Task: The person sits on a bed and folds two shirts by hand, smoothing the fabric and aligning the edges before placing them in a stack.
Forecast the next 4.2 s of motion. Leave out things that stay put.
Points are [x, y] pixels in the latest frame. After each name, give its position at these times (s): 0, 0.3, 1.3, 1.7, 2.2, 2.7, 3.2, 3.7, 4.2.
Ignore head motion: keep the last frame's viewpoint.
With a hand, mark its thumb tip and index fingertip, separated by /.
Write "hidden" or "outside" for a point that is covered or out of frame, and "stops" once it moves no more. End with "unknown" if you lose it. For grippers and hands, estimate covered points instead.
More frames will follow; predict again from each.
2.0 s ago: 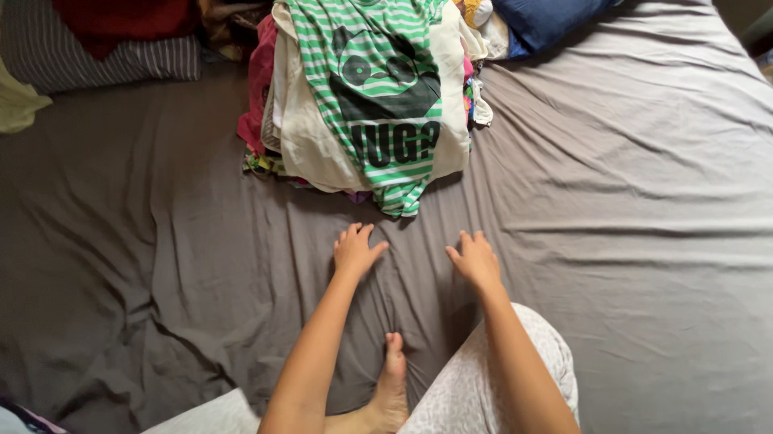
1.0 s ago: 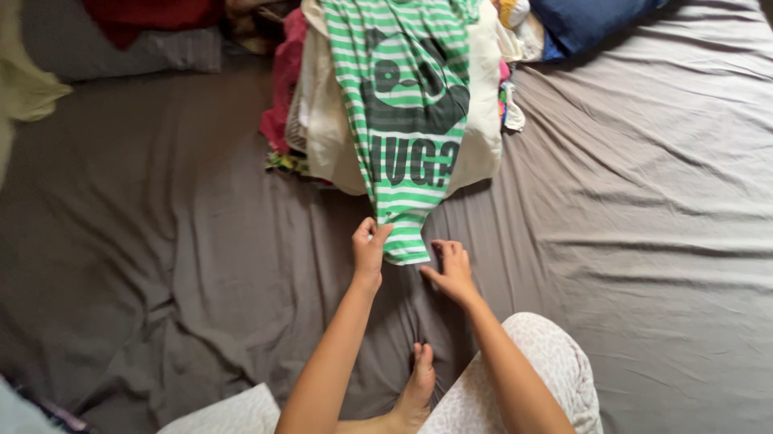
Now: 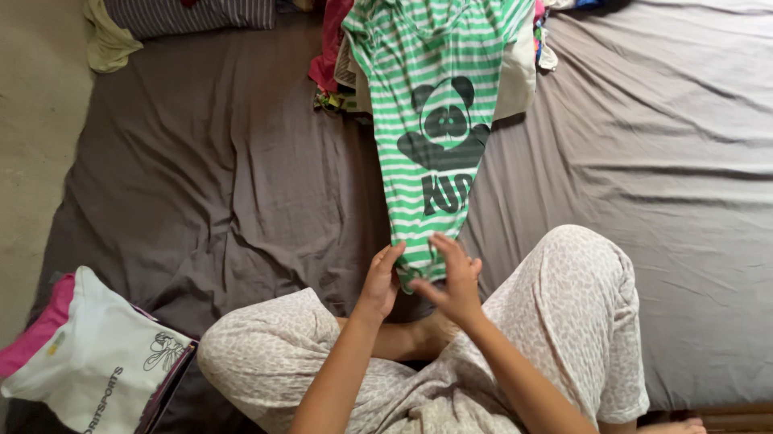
green and white striped panda T-shirt: [435, 121] [430, 135] [369, 212] [307, 197] [366, 201] [365, 198] [365, 195] [381, 200] [384, 202]
left hand: [401, 243]/[410, 249] [410, 265]/[420, 258] [259, 229]/[271, 219] [215, 137]/[220, 122] [328, 223]/[313, 200] [307, 238]/[290, 238] [271, 214]/[280, 212] [292, 254]/[270, 260] [251, 229]/[269, 227]
right hand: [417, 278]/[437, 237] [434, 273]/[441, 240] [477, 261]/[471, 244] [502, 213]/[488, 212] [475, 220]/[501, 209] [479, 229]/[496, 223] [504, 191]/[494, 192] [508, 199]/[504, 197] [518, 195]/[514, 193]

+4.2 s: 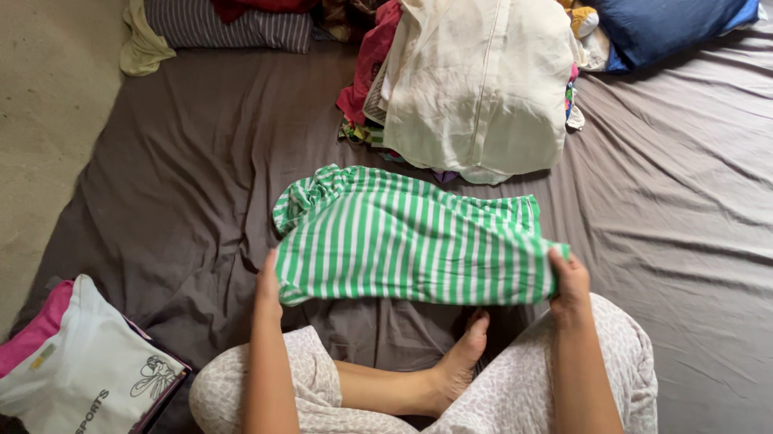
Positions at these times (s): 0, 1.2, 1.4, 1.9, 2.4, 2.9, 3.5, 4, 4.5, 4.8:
green and white striped panda T-shirt: [413, 244] [421, 230] [409, 223] [410, 223] [419, 227] [432, 213] [450, 228] [451, 261] [466, 205] [504, 73]
left hand: [268, 250]/[286, 248] [268, 256]/[255, 248] [311, 286]/[304, 288] [312, 255]/[297, 255] [296, 241]/[303, 237] [284, 247]/[287, 244] [311, 255]/[312, 249] [247, 233]/[257, 226] [275, 101]/[287, 103] [188, 99]/[224, 80]
right hand: [552, 251]/[548, 247] [580, 239]/[581, 231] [544, 239]/[542, 239] [539, 242]/[531, 239] [565, 238]/[561, 231] [621, 235]/[607, 228] [649, 218]/[638, 211] [671, 232]/[663, 239] [710, 137]/[703, 135] outside

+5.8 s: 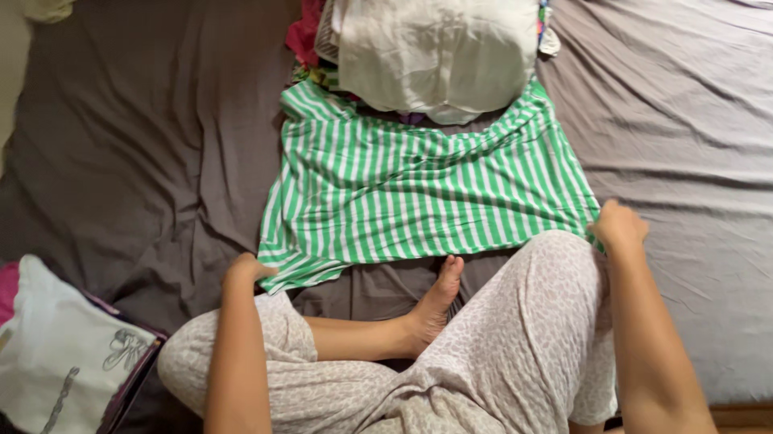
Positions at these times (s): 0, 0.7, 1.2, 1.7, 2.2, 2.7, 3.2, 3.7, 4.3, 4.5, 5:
green and white striped panda T-shirt: [425, 190] [427, 184] [427, 188] [425, 187] [429, 183] [429, 182] [434, 181] [440, 183] [447, 181] [442, 175] [454, 174]
left hand: [278, 272]/[252, 267] [282, 211]/[269, 214] [268, 205]/[264, 209] [262, 209]/[260, 213] [284, 227]/[265, 225] [281, 221]/[270, 233] [295, 248]/[271, 241] [393, 244]/[387, 224] [404, 244]/[407, 235] [411, 255]/[408, 244] [401, 114]/[403, 107]
right hand: [582, 227]/[602, 214] [434, 249]/[431, 227] [437, 254]/[434, 230] [437, 253]/[434, 230] [438, 251]/[436, 227] [439, 250]/[437, 226] [443, 248]/[441, 224] [522, 209]/[529, 193] [611, 237]/[624, 244] [619, 231]/[633, 236] [590, 120]/[597, 108]

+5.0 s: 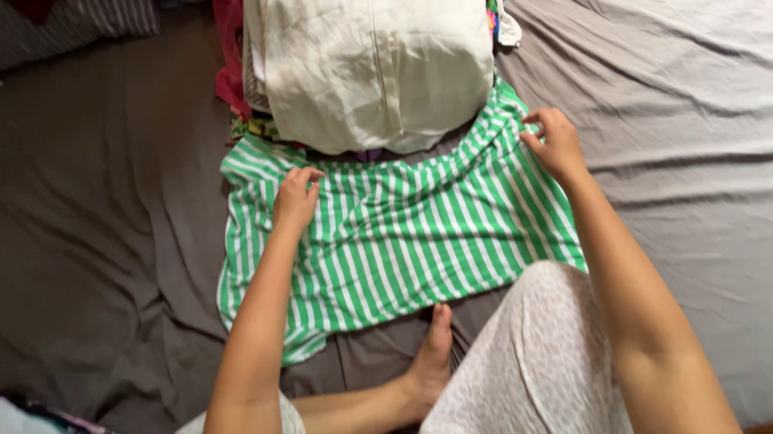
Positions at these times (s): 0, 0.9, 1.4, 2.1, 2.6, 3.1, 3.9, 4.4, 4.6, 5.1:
green and white striped panda T-shirt: [393, 231] [398, 218] [394, 224] [387, 220] [378, 211] [378, 211] [404, 196] [396, 201] stops
left hand: [317, 184]/[318, 176] [308, 146]/[301, 141] [322, 164]/[305, 143] [394, 190]/[378, 156] [399, 255]/[392, 217] [373, 293]/[371, 270] [232, 304]/[227, 308] [240, 310]/[236, 313] [243, 311]/[242, 313] [246, 319]/[246, 327]
right hand: [522, 137]/[526, 124] [538, 87]/[546, 85] [523, 101]/[535, 83] [521, 103]/[529, 81] [539, 209]/[553, 178] [530, 211]/[545, 176] [372, 309]/[361, 283] [367, 299]/[356, 280] [368, 302]/[357, 283] [367, 301]/[359, 289]

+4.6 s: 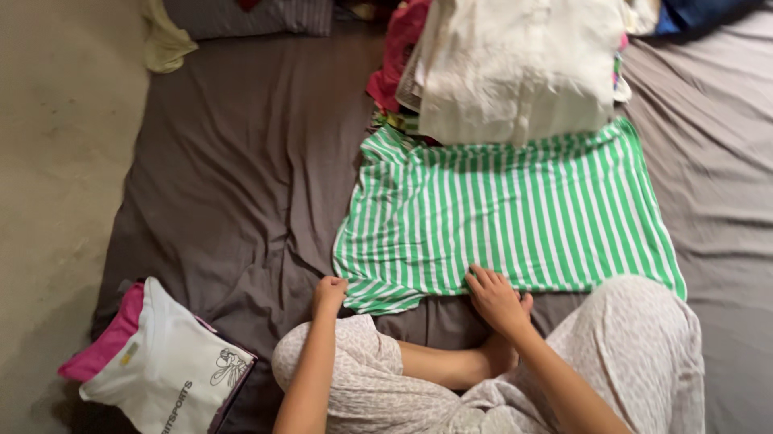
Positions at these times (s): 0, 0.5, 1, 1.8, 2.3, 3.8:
left hand: [347, 279]/[344, 282] [347, 287]/[342, 295] [360, 302]/[351, 306] [345, 286]/[330, 283] [347, 245]/[340, 248] [362, 285]/[365, 281]

